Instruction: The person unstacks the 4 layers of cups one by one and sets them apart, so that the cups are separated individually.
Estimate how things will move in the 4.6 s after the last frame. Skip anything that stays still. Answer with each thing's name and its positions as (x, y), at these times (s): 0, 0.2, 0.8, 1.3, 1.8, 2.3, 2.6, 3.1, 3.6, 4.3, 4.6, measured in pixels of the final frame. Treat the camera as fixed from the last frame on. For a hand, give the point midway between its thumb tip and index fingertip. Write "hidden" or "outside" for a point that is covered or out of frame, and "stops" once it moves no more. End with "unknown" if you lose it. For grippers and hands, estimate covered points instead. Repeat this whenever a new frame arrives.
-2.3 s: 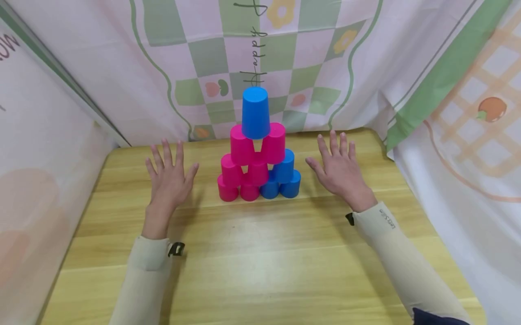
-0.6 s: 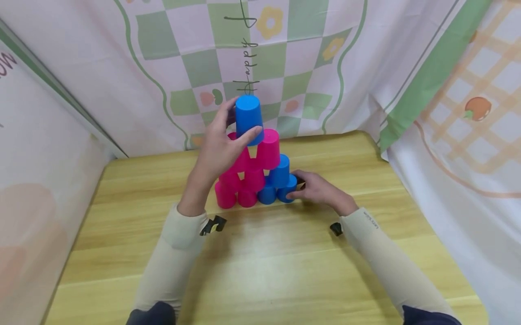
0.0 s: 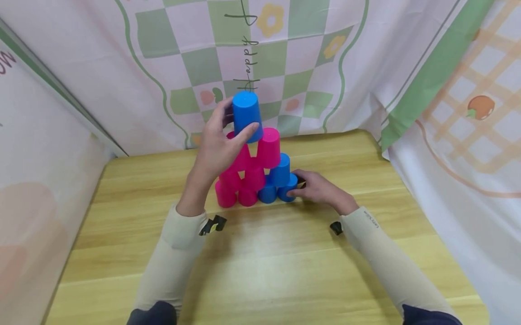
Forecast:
blue plastic cup: (247, 116) (238, 116) (171, 123) (156, 154) (139, 185) (125, 196) (121, 196) (125, 198) stops
left hand: (259, 112) (248, 111) (183, 118) (167, 147) (149, 177) (134, 187) (129, 188) (132, 190) (135, 193) (135, 194) (132, 192)

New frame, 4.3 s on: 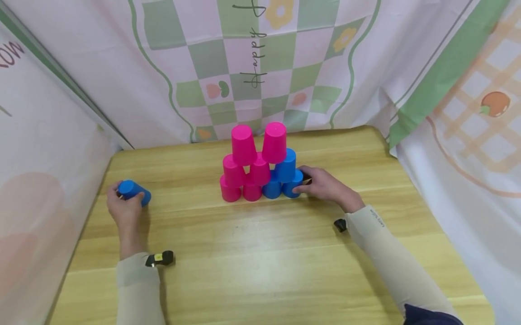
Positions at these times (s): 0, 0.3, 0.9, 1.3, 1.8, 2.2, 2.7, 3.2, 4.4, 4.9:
pink plastic cup: (243, 145) (243, 145) (243, 145) (243, 145) (243, 145) (243, 145) (243, 145) (244, 145) (231, 147) (214, 152)
left hand: (141, 187) (138, 185) (136, 165) (163, 159) (187, 152) (200, 148) (230, 142) (254, 138) (242, 141) (225, 146)

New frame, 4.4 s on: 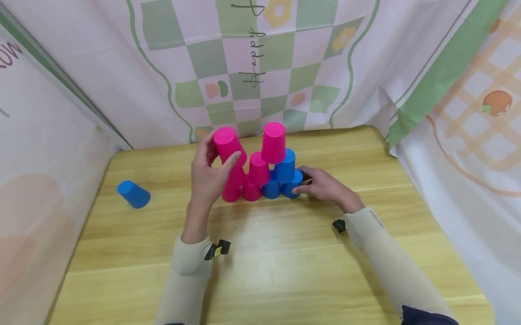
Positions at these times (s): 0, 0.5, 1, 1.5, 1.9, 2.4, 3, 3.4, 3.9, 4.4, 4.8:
pink plastic cup: (230, 147) (212, 152) (197, 161) (178, 172) (165, 180) (158, 187) stops
left hand: (241, 141) (223, 146) (206, 154) (187, 165) (176, 173) (167, 181) (166, 180) (165, 180) (166, 181) (164, 179) (161, 175)

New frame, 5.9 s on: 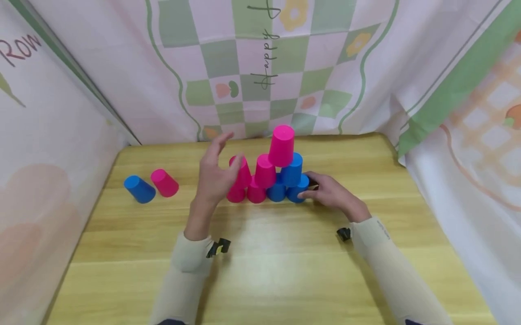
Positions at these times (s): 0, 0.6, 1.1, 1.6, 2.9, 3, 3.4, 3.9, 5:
pink plastic cup: (282, 146) (282, 146) (282, 148) (281, 147) (251, 147) (247, 148) (216, 148) (184, 158) (186, 177)
left hand: (249, 143) (286, 141) (291, 142) (292, 143) (261, 144) (256, 144) (226, 144) (194, 154) (195, 170)

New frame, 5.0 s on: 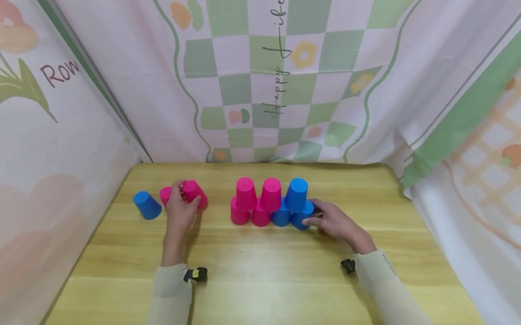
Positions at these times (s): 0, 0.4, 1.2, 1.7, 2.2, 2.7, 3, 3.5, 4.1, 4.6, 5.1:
pink plastic cup: (246, 194) (246, 194) (246, 194) (246, 194) (246, 194) (247, 193) (246, 193) (245, 193) (233, 194) (220, 197) (213, 199)
left hand: (203, 188) (203, 192) (202, 192) (211, 179) (239, 183) (258, 187) (259, 189) (256, 188) (245, 190) (231, 191) (224, 193)

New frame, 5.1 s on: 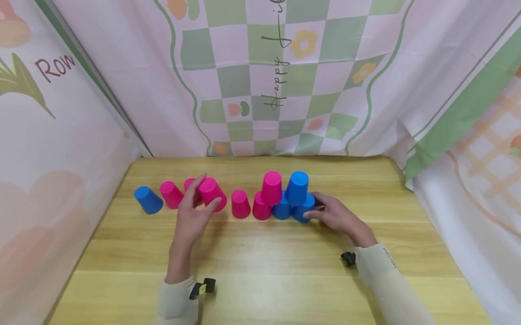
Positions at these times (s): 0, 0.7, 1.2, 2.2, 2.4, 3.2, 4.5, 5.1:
pink plastic cup: (212, 194) (195, 196) (179, 203) (146, 216) stops
left hand: (224, 187) (207, 192) (189, 195) (153, 210) (151, 211) (150, 213) (154, 195) (200, 185)

